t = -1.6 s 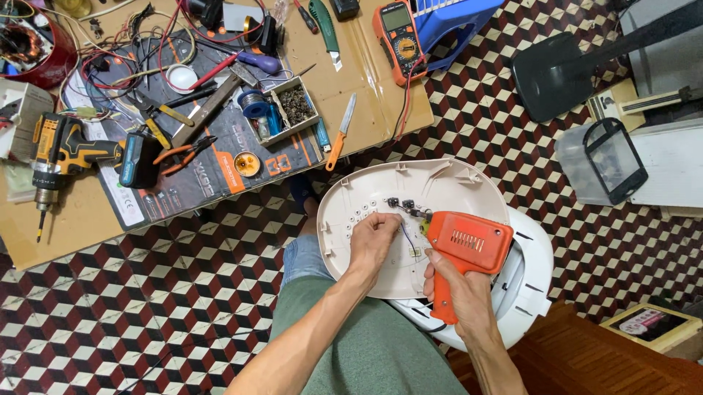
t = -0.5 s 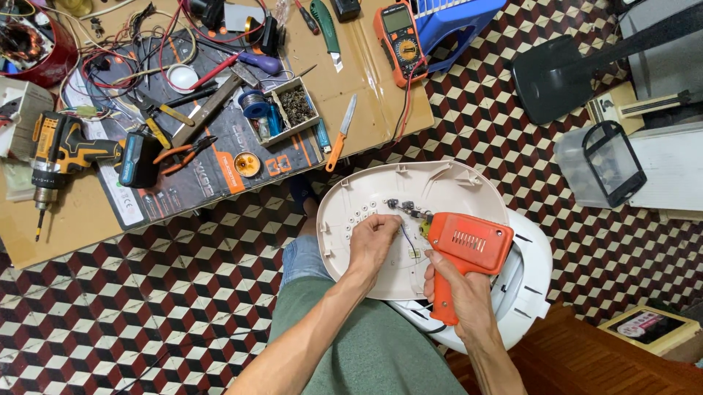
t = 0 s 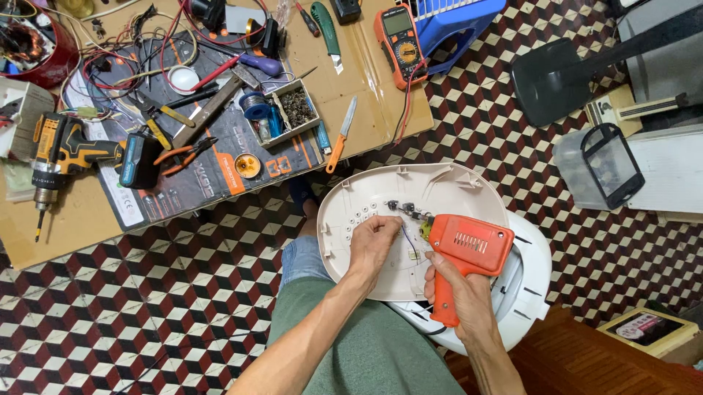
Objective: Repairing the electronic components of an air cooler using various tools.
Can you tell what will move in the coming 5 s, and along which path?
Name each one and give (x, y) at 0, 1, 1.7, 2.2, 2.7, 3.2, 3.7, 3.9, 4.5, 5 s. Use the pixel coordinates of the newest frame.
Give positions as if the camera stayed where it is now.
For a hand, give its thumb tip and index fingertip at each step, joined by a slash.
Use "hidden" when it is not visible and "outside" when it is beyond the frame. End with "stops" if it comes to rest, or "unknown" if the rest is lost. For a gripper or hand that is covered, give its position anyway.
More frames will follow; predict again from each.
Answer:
orange soldering gun: (467, 249) (482, 253) (495, 265) (532, 274) (565, 298) (585, 304) (577, 302) (576, 298) (544, 277) (542, 285)
beige air cooler top cover: (413, 228) (413, 228) (413, 228) (411, 235) (404, 230) (379, 242) (332, 236) (340, 246) (316, 286) (329, 237)
left hand: (399, 220)/(400, 226) (398, 219)/(401, 225) (395, 219)/(399, 225) (332, 259)/(310, 244) (325, 239)/(317, 215) (298, 245)/(279, 210) (258, 215)/(231, 156) (261, 211)/(244, 161) (224, 286)/(199, 246) (261, 204)/(243, 149)
right hand: (435, 256)/(428, 253) (450, 257)/(439, 253) (462, 269)/(451, 261) (493, 275)/(480, 265) (519, 295)/(506, 280) (533, 298)/(523, 282) (530, 298)/(518, 283) (530, 296)/(516, 281) (503, 282)/(490, 269) (503, 288)/(488, 272)

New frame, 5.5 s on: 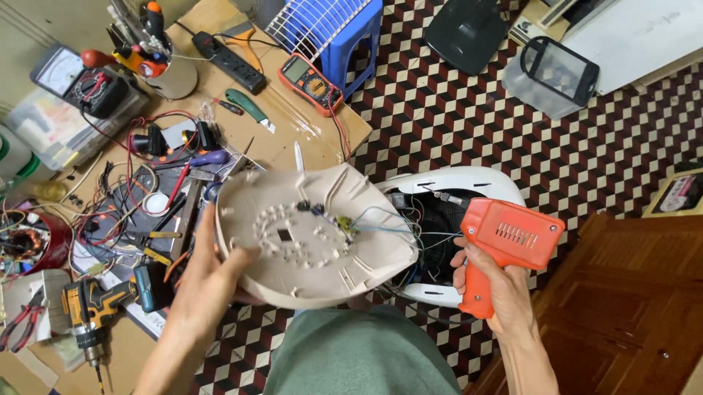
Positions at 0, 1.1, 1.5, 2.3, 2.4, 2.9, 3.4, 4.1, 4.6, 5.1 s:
orange soldering gun: (506, 238) (493, 269) (513, 309) outside outside outside (609, 372) (606, 366) (610, 360) (584, 318)
beige air cooler top cover: (314, 236) (279, 323) (287, 264) (340, 286) (367, 286) (465, 273) (482, 252) (468, 267) (477, 273) (477, 273)
left hand: (247, 249)/(211, 206) (187, 351)/(192, 335) (196, 250)/(196, 270) (255, 297)/(278, 286) (280, 313)/(304, 291) (390, 349)/(386, 302) (442, 332)/(400, 294) (437, 355)/(406, 356) (473, 283)/(462, 258) (456, 296)/(459, 289)
right hand: (470, 248)/(462, 240) (465, 292)/(450, 277) (475, 324)/(465, 302) (520, 392)/(521, 370) (523, 394)/(523, 372) outside (557, 342)/(556, 315) (556, 348)/(538, 324) (552, 343)/(540, 324) (537, 325)/(523, 323)

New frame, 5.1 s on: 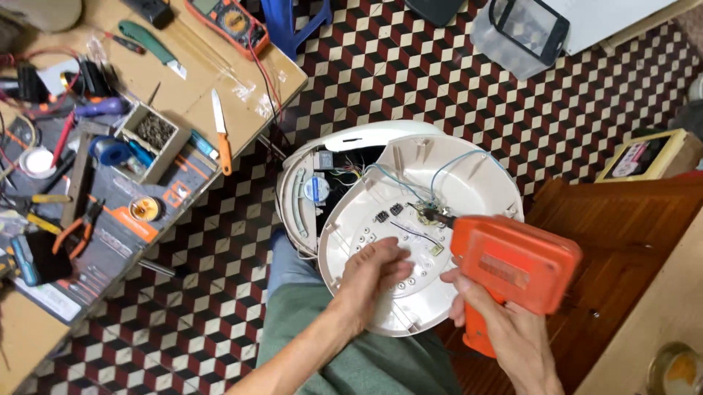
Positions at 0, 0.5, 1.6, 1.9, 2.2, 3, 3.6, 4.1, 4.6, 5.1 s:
orange soldering gun: (509, 269) (461, 247) (454, 232) stops
left hand: (392, 250)/(398, 243) (376, 225)/(388, 225) stops
right hand: (461, 277)/(450, 276) (427, 266)/(423, 260) (425, 254)/(424, 255) (422, 252)/(421, 257) (421, 250)/(420, 262) (421, 249)/(419, 255) (420, 250)/(420, 260) (420, 251)/(420, 261) (423, 249)/(418, 249) (422, 250)/(420, 260)

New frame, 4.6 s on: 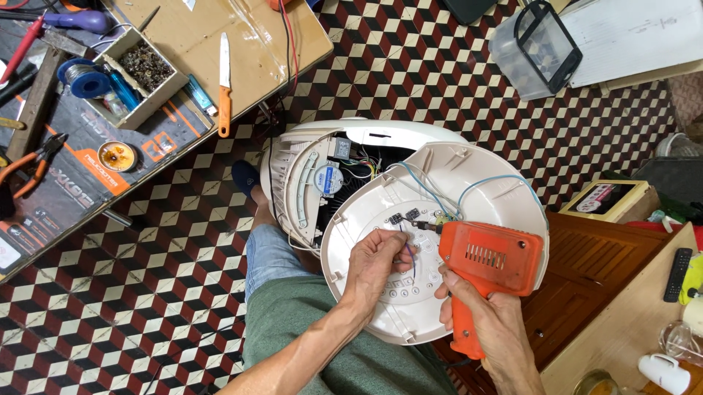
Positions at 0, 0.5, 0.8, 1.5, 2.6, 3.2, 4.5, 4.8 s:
orange soldering gun: (485, 263) (483, 263) (485, 264) (483, 263) (503, 263) (502, 263) (504, 263) (508, 263)
right hand: (451, 275)/(441, 271) (449, 275)/(443, 284) (449, 276)/(444, 287) (448, 275)/(440, 281) (465, 270)/(456, 263) stops

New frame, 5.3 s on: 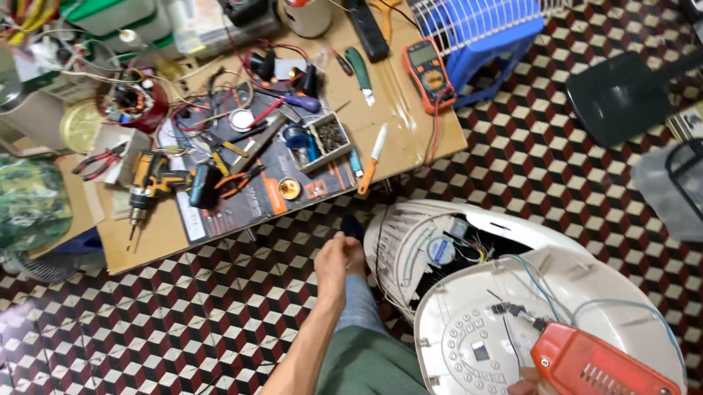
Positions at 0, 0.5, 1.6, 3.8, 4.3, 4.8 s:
orange soldering gun: (603, 382) (580, 379) outside (421, 279) (368, 145) (385, 126)
beige air cooler top cover: (538, 329) (538, 329) (537, 318) (558, 303) stops
left hand: (346, 238)/(360, 247) (415, 300)/(403, 292) (430, 316)/(437, 309) (380, 374)/(392, 372) (326, 248)/(335, 248) (290, 264)/(297, 259)

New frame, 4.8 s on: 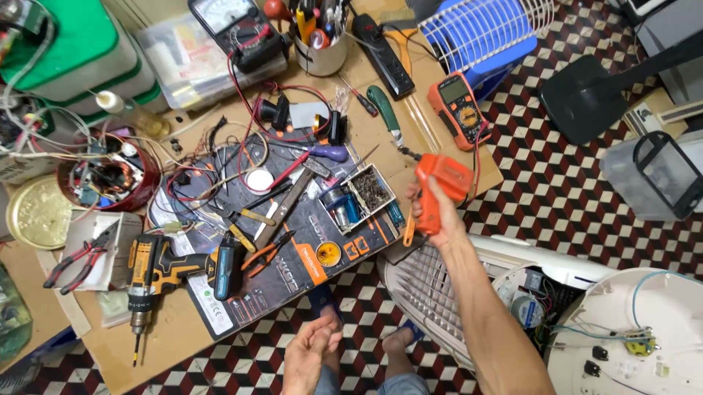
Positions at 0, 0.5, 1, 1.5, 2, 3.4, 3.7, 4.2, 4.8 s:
orange soldering gun: (440, 183) (473, 183) (446, 191) (449, 192) (435, 185) (478, 213) stops
orange-handled cutting pliers: (267, 253) (267, 253) (267, 253) (267, 253) (267, 253) hidden outside outside outside
left hand: (327, 327)/(330, 317) (413, 291)/(414, 278) (350, 279)/(356, 286) (327, 203)/(323, 203) (322, 212)/(311, 212) (363, 272)/(352, 268) (545, 393)/(536, 387) outside (587, 394)/(586, 384)
right hand: (434, 177)/(414, 185) (466, 176)/(442, 177) (432, 192)/(414, 197) (431, 191)/(417, 193) (429, 182)/(412, 192) (370, 319)/(403, 275) outside/(525, 381) outside outside/(644, 393)

